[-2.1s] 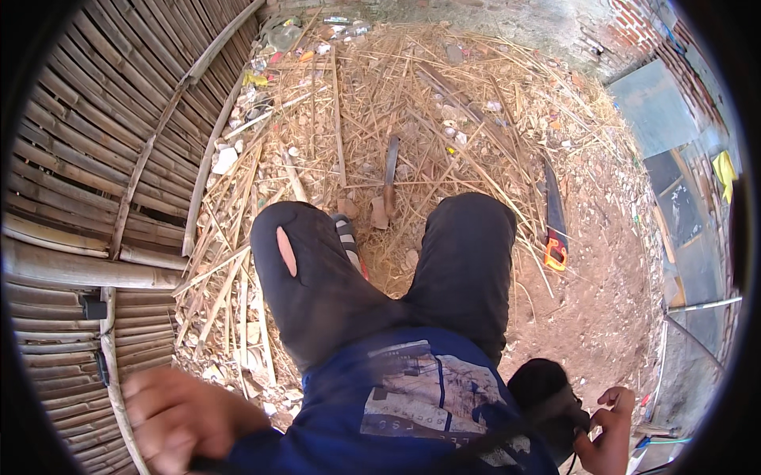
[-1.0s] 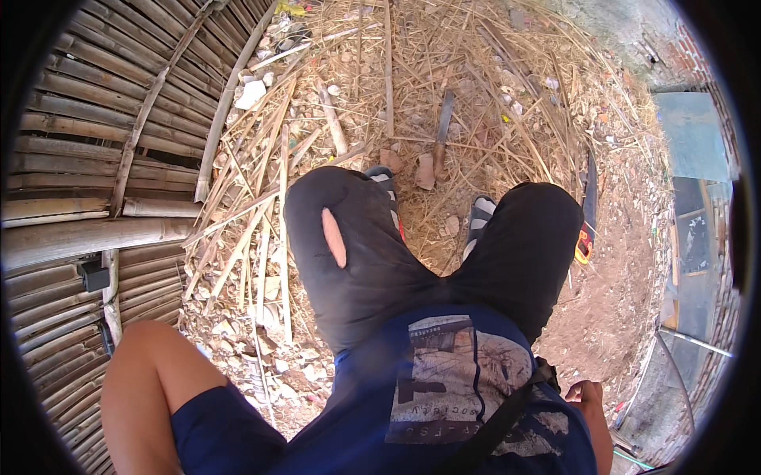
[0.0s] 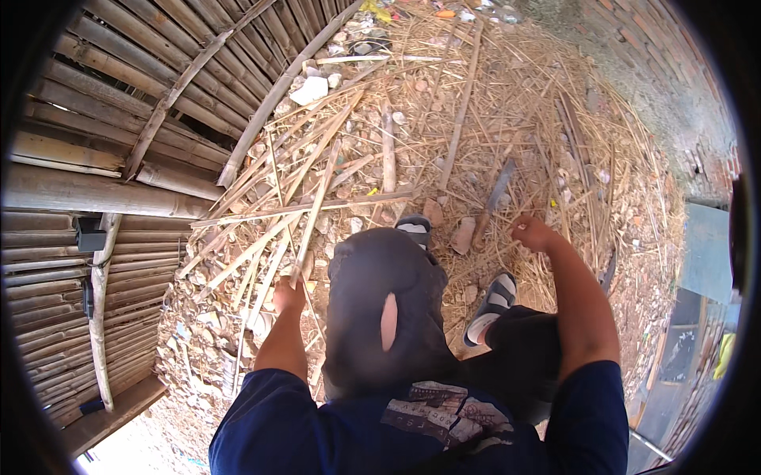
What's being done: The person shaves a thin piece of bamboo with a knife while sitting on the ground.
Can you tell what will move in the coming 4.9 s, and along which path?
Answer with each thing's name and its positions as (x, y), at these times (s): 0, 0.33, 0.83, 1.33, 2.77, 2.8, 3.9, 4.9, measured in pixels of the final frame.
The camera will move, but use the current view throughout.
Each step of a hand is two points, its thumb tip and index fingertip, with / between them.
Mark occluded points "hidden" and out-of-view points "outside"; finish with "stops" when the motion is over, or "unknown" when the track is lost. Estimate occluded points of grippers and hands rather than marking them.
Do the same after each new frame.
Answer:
large knife with wooden handle: (495, 198) (492, 202) (521, 198) (609, 161) (603, 103) (602, 107) (564, 153) (447, 161)
thin bamboo strip: (313, 218) (298, 224) (309, 185) (427, 117) (568, 158) (563, 159) (472, 128) (419, 118)
left hand: (302, 279)/(290, 275) (281, 291)/(271, 287) (301, 207)/(289, 200) (489, 172)/(476, 164) (713, 221)/(712, 186) (710, 202)/(706, 175) (562, 14)/(551, 74) outside/(385, 36)
right hand: (512, 237)/(516, 231) (466, 239)/(473, 226) (527, 211)/(528, 215) (610, 222)/(606, 215) (620, 234)/(621, 212) (621, 236)/(621, 214) (572, 235)/(579, 221) (472, 235)/(479, 218)

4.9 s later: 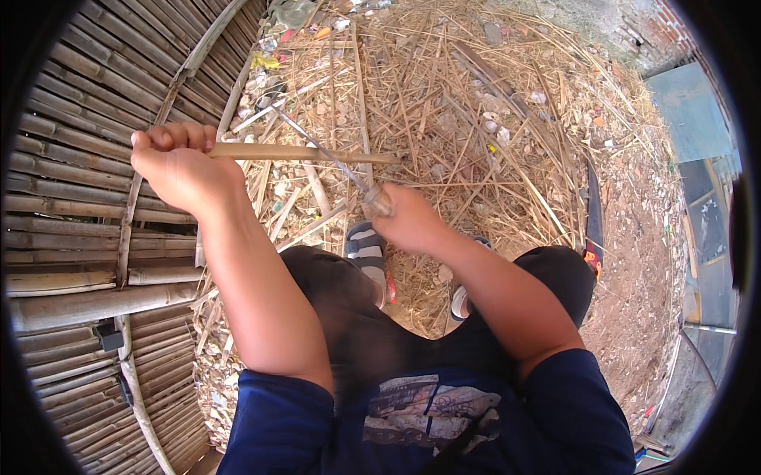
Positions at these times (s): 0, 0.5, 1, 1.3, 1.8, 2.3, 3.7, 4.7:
large knife with wooden handle: (339, 169) (397, 174) (350, 167) (343, 161) (362, 166) (354, 173) (368, 123) (348, 142)
thin bamboo strip: (279, 152) (290, 150) (288, 150) (304, 144) (301, 146) (305, 152) (287, 150) (285, 161)
left hand: (140, 139)/(166, 146) (152, 123)/(181, 136) (149, 125)/(173, 141) (162, 103)/(184, 134) (158, 108)/(182, 132) (162, 112)/(189, 136) (147, 124)/(169, 140) (143, 156)/(160, 161)
right hand: (375, 223)/(380, 204) (410, 210)/(416, 193) (385, 217)/(387, 200) (384, 212)/(388, 194) (380, 219)/(387, 203) (382, 220)/(390, 205) (376, 189)/(386, 176) (369, 208)/(376, 189)

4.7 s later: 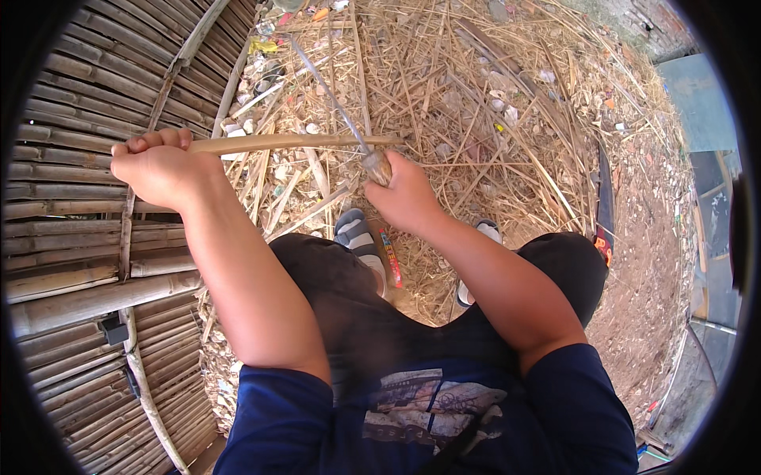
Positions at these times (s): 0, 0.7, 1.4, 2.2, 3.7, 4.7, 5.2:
large knife with wooden handle: (345, 119) (326, 110) (353, 157) (391, 126) (325, 146) (365, 149) (364, 146)
thin bamboo strip: (274, 141) (274, 137) (278, 139) (275, 133) (278, 130) stops
left hand: (127, 149)/(143, 152) (125, 141)/(145, 145) (123, 142)/(146, 144) (126, 133)/(150, 137) (131, 114)/(155, 124) (134, 105)/(157, 124) (134, 104)/(157, 123)
right hand: (368, 188)/(376, 168) (367, 198)/(376, 175) (383, 208)/(390, 191) (389, 178)/(402, 168) (363, 204)/(371, 173) (376, 200)/(388, 177) (378, 202)/(385, 184)

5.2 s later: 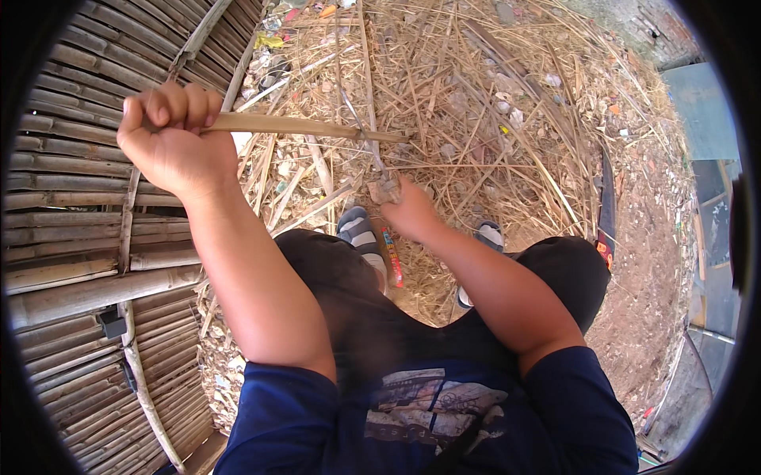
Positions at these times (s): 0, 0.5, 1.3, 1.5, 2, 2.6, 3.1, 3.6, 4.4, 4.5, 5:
large knife with wooden handle: (367, 146) (368, 149) (316, 145) (373, 153) (370, 152) (370, 155) (372, 156) (375, 158) (339, 155) (318, 151) (336, 152)
thin bamboo strip: (288, 125) (287, 127) (287, 128) (297, 128) (286, 132) (279, 132) stops
left hand: (138, 99)/(161, 119) (132, 107)/(157, 126) (129, 107)/(151, 129) (125, 102)/(146, 129) (128, 114)/(148, 129) (126, 122)/(146, 132) stops
right hand: (380, 202)/(388, 184) (383, 202)/(393, 187) (367, 202)/(373, 182) (386, 208)/(391, 192) (381, 207)/(388, 190) (390, 208)/(397, 192) (390, 205)/(398, 190) (393, 208)/(400, 194) (372, 211)/(379, 191) (368, 211)/(373, 189) (371, 211)/(377, 196)

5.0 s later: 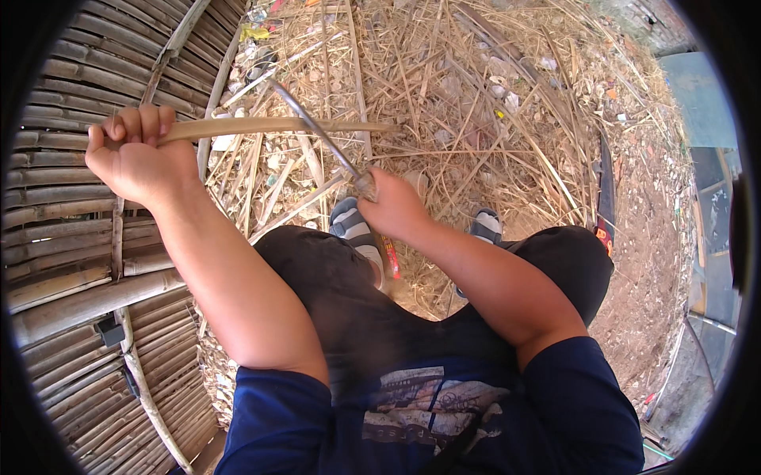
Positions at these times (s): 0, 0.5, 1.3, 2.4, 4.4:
large knife with wooden handle: (327, 140) (360, 146) (311, 140) (335, 143) (400, 158)
right hand: (365, 202)/(371, 185) (381, 199)/(389, 186) (361, 201)/(363, 181) (370, 199)/(379, 180) (407, 196)/(417, 187)

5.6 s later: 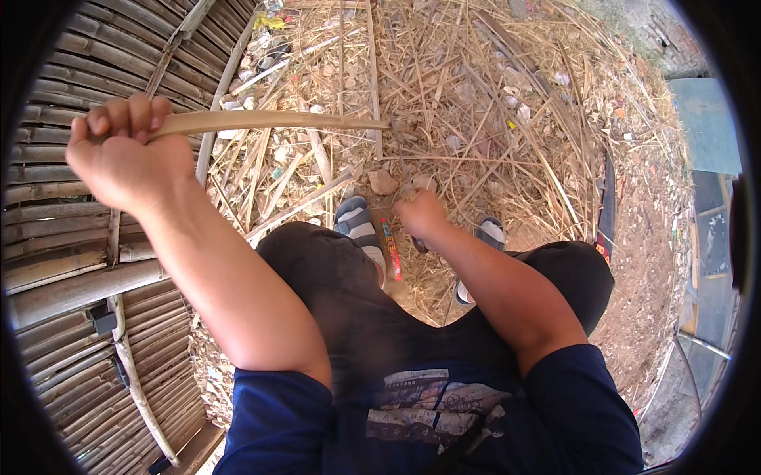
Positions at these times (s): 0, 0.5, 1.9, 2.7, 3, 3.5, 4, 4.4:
large knife with wooden handle: (402, 184) (391, 182) (358, 158) (402, 176) (417, 178) (427, 182) (404, 142) (420, 92)
thin bamboo strip: (252, 120) (230, 140) (238, 142) (226, 146) (246, 141) (250, 146) stops
left hand: (89, 121)/(105, 128) (66, 150)/(78, 157) (82, 151)/(97, 157) (63, 153)/(76, 172) (80, 136)/(92, 151) (84, 142)/(97, 152) (90, 144)/(103, 150) (91, 148)/(104, 153)
right hand: (399, 206)/(409, 201) (392, 219)/(402, 209) (397, 208)/(399, 191) (410, 205)/(419, 193) (418, 201)/(424, 195) (426, 218)/(433, 204) (412, 186)/(422, 172) (411, 148)/(423, 135)

